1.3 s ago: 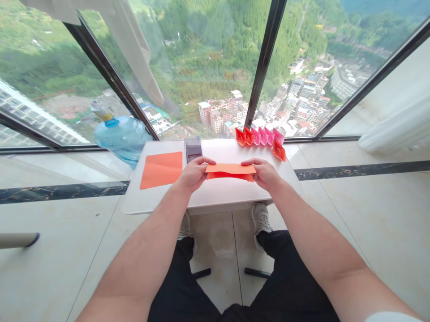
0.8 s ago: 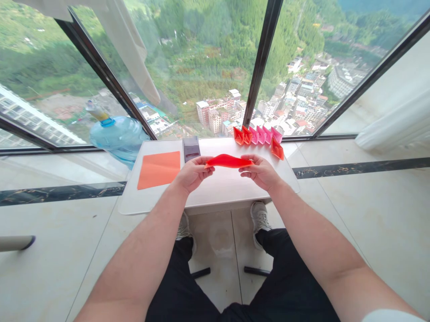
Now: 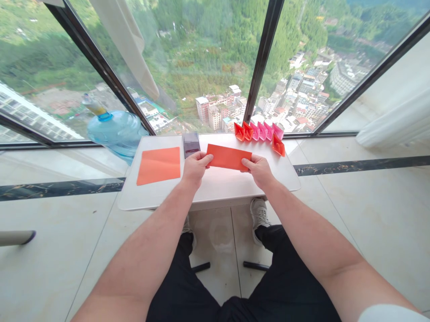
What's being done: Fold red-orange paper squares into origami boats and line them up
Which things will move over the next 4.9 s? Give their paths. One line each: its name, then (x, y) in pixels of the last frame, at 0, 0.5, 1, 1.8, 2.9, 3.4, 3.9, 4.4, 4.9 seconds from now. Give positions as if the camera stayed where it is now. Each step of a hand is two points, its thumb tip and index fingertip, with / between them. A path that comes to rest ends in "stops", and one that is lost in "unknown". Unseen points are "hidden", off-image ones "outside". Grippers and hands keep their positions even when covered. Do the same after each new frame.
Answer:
red-orange paper sheet: (228, 158) (228, 158) (228, 158) (231, 147) (230, 148) (229, 157) stops
right hand: (241, 160)/(239, 158) (241, 159)/(239, 158) (241, 159)/(239, 158) (229, 161)/(230, 159) (250, 149)/(253, 150) (244, 152)/(245, 151) (245, 152)/(248, 156) (237, 161)/(236, 159) (235, 161)/(236, 162)

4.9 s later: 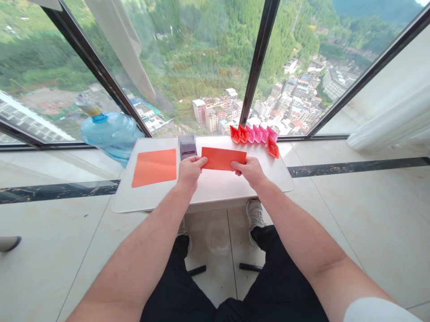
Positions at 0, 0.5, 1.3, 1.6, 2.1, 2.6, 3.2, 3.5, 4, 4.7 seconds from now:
red-orange paper sheet: (224, 159) (219, 154) (226, 156) (221, 168) (223, 165) (221, 169) (222, 167) (211, 164) (214, 162) (222, 174)
left hand: (209, 157)/(203, 162) (225, 163)/(219, 167) (203, 156)/(199, 159) (214, 168)/(217, 169) (218, 172)/(217, 177) (221, 169)/(219, 172) (216, 167)/(215, 171) (202, 165)/(203, 168) (193, 161)/(194, 164) (222, 185)/(225, 186)
right hand: (230, 163)/(232, 163) (225, 162)/(226, 164) (231, 162)/(232, 162) (228, 171)/(230, 172) (229, 165)/(231, 164) (222, 170)/(224, 173) (229, 167)/(227, 168) (230, 168)/(230, 162) (233, 166)/(231, 168) (239, 175)/(232, 178)

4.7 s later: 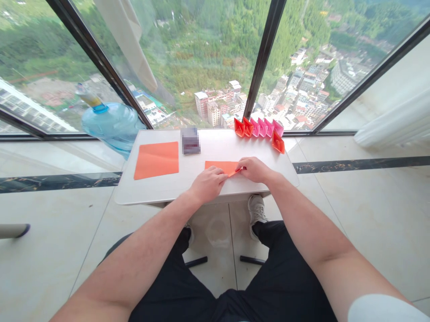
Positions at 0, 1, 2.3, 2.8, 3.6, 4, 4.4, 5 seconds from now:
right hand: (242, 170)/(235, 173) (235, 165)/(234, 165) (234, 166)/(233, 165) (234, 166)/(233, 165) (233, 166)/(233, 165) (233, 166)/(233, 165) (233, 166)/(233, 165) (234, 167)/(239, 160)

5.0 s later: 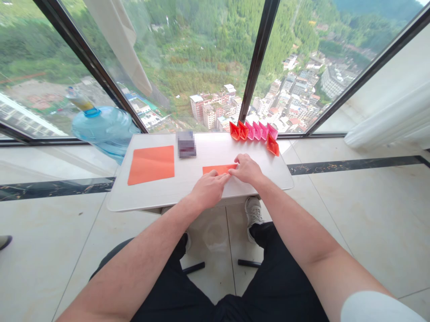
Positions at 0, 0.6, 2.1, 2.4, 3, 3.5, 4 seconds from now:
right hand: (231, 170)/(235, 163) (238, 166)/(243, 163) (232, 166)/(232, 167) (232, 166)/(232, 167) (231, 168)/(232, 167) (240, 162)/(243, 160) (230, 172)/(235, 171)

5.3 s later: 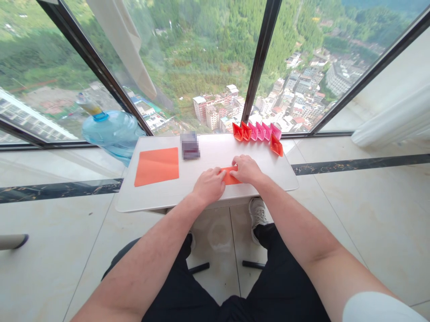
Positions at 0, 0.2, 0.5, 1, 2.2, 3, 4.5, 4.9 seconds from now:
right hand: (232, 172)/(234, 167) (234, 171)/(235, 168) (233, 173)/(232, 169) (236, 176)/(229, 177) (237, 182)/(229, 180) (237, 183)/(230, 181) (241, 180)/(233, 178) (250, 177)/(240, 176)

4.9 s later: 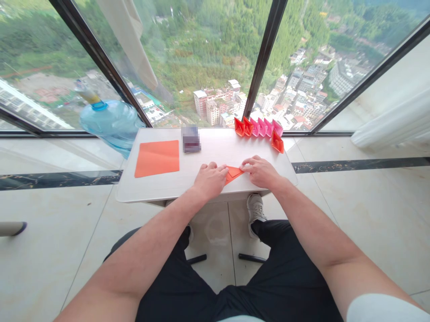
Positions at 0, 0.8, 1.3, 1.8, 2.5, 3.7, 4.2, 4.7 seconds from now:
right hand: (250, 172)/(239, 172) (246, 172)/(233, 167) (246, 171)/(234, 167) (245, 174)/(231, 171) (244, 173)/(232, 168) (232, 172)/(228, 170) (235, 173)/(229, 169) (246, 163)/(241, 159)

